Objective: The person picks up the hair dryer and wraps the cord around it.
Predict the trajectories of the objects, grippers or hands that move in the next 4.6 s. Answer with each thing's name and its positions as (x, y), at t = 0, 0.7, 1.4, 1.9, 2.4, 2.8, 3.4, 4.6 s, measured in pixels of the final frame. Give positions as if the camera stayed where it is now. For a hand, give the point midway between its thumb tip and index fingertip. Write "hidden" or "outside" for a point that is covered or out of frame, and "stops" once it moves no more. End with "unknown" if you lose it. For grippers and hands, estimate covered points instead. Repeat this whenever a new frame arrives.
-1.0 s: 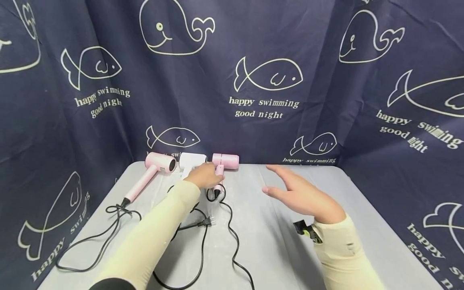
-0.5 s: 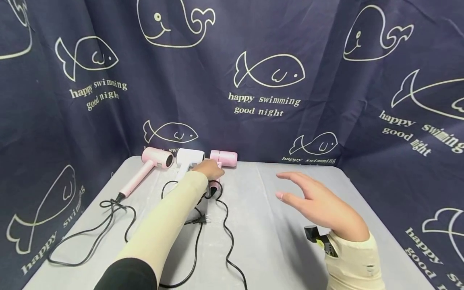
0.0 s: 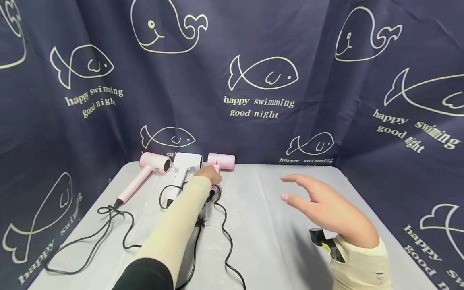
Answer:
pink hair dryer with gold switch: (220, 162) (224, 128) (211, 109) (216, 124) (220, 132) (213, 140) (194, 164) (188, 156)
left hand: (220, 180) (226, 156) (219, 151) (231, 169) (242, 178) (210, 170) (207, 164) (199, 153)
right hand: (287, 187) (282, 183) (273, 179) (255, 183) (239, 189) (246, 184) (246, 190) (250, 190)

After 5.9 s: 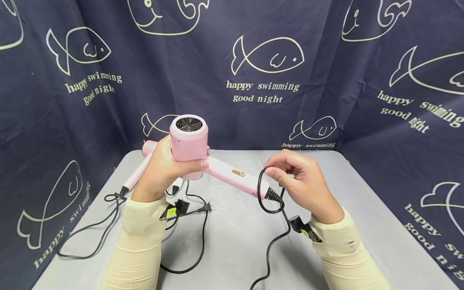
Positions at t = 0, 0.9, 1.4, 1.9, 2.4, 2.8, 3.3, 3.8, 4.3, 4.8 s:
pink hair dryer with gold switch: (191, 147) (185, 139) (185, 138) (197, 147) (189, 145) (187, 138) (182, 135) (195, 142) (197, 148) (192, 144)
left hand: (208, 155) (202, 138) (201, 135) (211, 148) (206, 149) (205, 140) (198, 132) (207, 143) (210, 152) (207, 146)
right hand: (271, 171) (242, 197) (259, 186) (270, 170) (262, 170) (250, 182) (246, 191) (258, 177) (262, 174) (254, 184)

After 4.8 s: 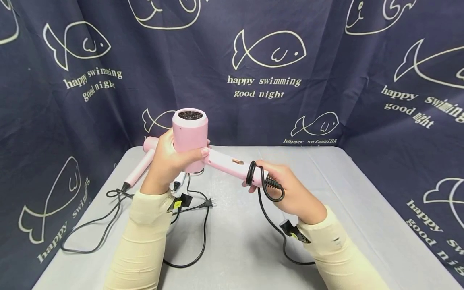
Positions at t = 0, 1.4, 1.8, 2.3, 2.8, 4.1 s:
pink hair dryer with gold switch: (192, 140) (199, 142) (202, 146) (199, 145) (195, 141) (188, 133)
left hand: (208, 143) (211, 142) (214, 146) (212, 146) (209, 143) (202, 130)
right hand: (255, 181) (265, 176) (268, 172) (262, 171) (254, 176) (255, 187)

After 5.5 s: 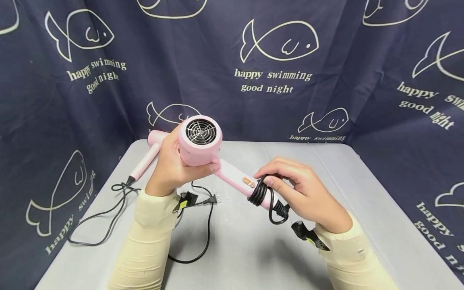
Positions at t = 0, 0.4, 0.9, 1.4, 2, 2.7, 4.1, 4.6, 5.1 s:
pink hair dryer with gold switch: (202, 151) (200, 147) (193, 137) (193, 133) (196, 133) (194, 134) (201, 136) (210, 149) (209, 147)
left hand: (217, 148) (217, 147) (212, 136) (211, 130) (214, 128) (211, 125) (213, 133) (223, 148) (224, 148)
right hand: (266, 181) (262, 179) (261, 182) (258, 181) (262, 178) (260, 182) (275, 173) (277, 176) (272, 179)

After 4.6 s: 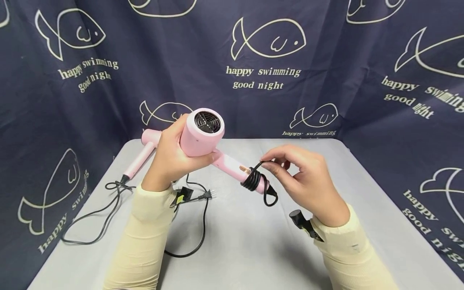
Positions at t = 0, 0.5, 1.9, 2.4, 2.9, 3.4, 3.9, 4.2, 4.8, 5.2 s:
pink hair dryer with gold switch: (202, 140) (201, 139) (197, 126) (196, 127) (205, 130) (213, 134) (246, 127) (278, 132) (303, 144) (305, 146)
left hand: (215, 140) (216, 139) (213, 124) (210, 125) (217, 133) (221, 136) (217, 132) (219, 136) (222, 141) (225, 143)
right hand: (267, 165) (263, 168) (250, 180) (249, 179) (250, 162) (243, 167) (267, 146) (290, 146) (312, 154) (315, 157)

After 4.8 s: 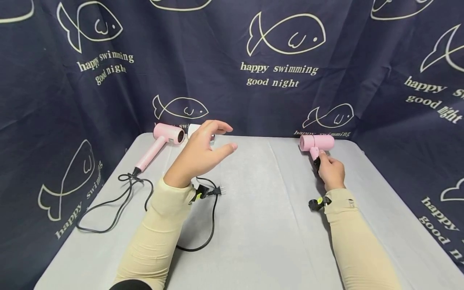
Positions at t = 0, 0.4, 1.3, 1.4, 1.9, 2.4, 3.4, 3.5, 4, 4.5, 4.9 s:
white hair dryer: (194, 130) (194, 130) (194, 130) (194, 130) (194, 130) (194, 130) (209, 132) (208, 132) (211, 128) (250, 93) (280, 85)
left hand: (237, 139) (240, 141) (239, 141) (239, 141) (217, 136) (209, 150) (195, 162) (195, 162) (195, 148) (214, 122) (235, 124)
right hand: (326, 155) (329, 158) (316, 164) (315, 167) (314, 170) (312, 173) (313, 173) (313, 174) (314, 157) (301, 145) (291, 139)

